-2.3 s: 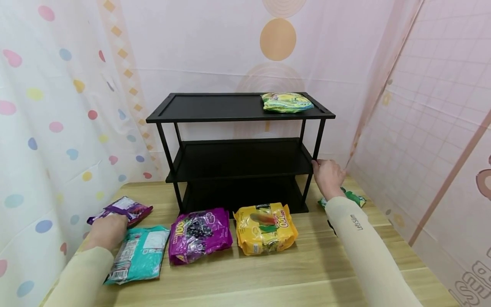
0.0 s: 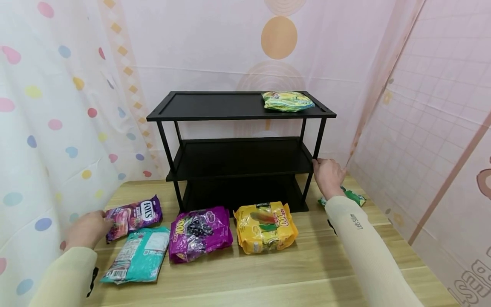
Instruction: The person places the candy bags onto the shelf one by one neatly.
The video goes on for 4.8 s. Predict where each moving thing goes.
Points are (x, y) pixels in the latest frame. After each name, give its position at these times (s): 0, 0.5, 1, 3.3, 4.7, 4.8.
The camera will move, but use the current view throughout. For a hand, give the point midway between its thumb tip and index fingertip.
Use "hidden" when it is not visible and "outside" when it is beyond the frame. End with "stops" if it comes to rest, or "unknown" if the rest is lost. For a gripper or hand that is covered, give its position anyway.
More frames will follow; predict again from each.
purple Fox's Berries candy bag: (134, 217) (133, 216) (133, 214) (127, 212) (135, 209) (137, 205)

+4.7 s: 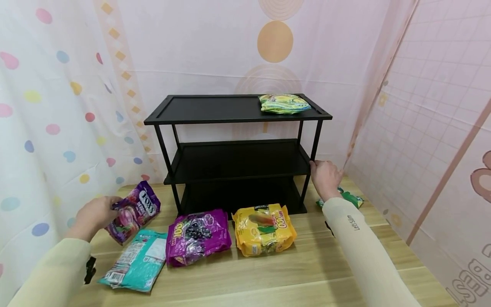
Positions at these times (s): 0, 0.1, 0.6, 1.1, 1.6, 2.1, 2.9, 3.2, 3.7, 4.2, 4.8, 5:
purple Fox's Berries candy bag: (133, 212) (134, 208) (138, 186) (133, 165) (120, 141) (95, 111) (113, 73) (113, 72) (162, 83) (179, 108) stops
left hand: (110, 206) (112, 204) (115, 185) (107, 169) (96, 148) (72, 121) (92, 85) (90, 87) (141, 92) (149, 95) (175, 112) (179, 117)
right hand: (300, 164) (300, 164) (300, 165) (300, 165) (299, 164) (300, 165) (300, 163) (273, 161) stops

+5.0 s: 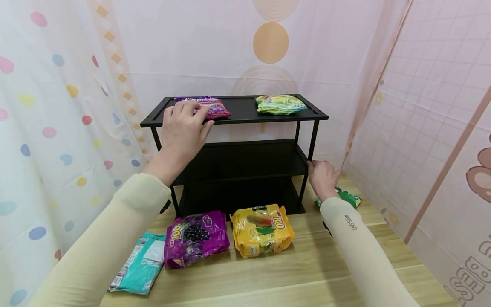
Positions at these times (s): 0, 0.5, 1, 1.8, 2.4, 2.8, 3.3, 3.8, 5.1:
left hand: (199, 115) (193, 116) (196, 118) (200, 121) (202, 123) (201, 123) (201, 125) (197, 128) (182, 178)

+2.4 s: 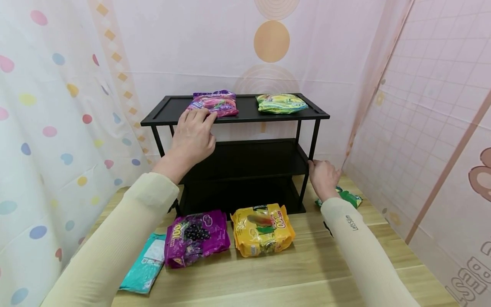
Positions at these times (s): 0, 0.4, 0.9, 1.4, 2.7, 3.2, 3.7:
left hand: (203, 122) (202, 122) (202, 124) (198, 127) (183, 177) (171, 189) (153, 194)

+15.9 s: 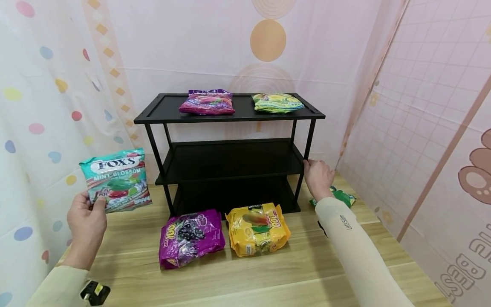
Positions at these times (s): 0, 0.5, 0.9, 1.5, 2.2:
teal Fox's Mint Blossom candy bag: (117, 182) (120, 176) (130, 174) (156, 172) (181, 169)
left hand: (92, 192) (96, 187) (105, 185) (131, 182) (155, 177)

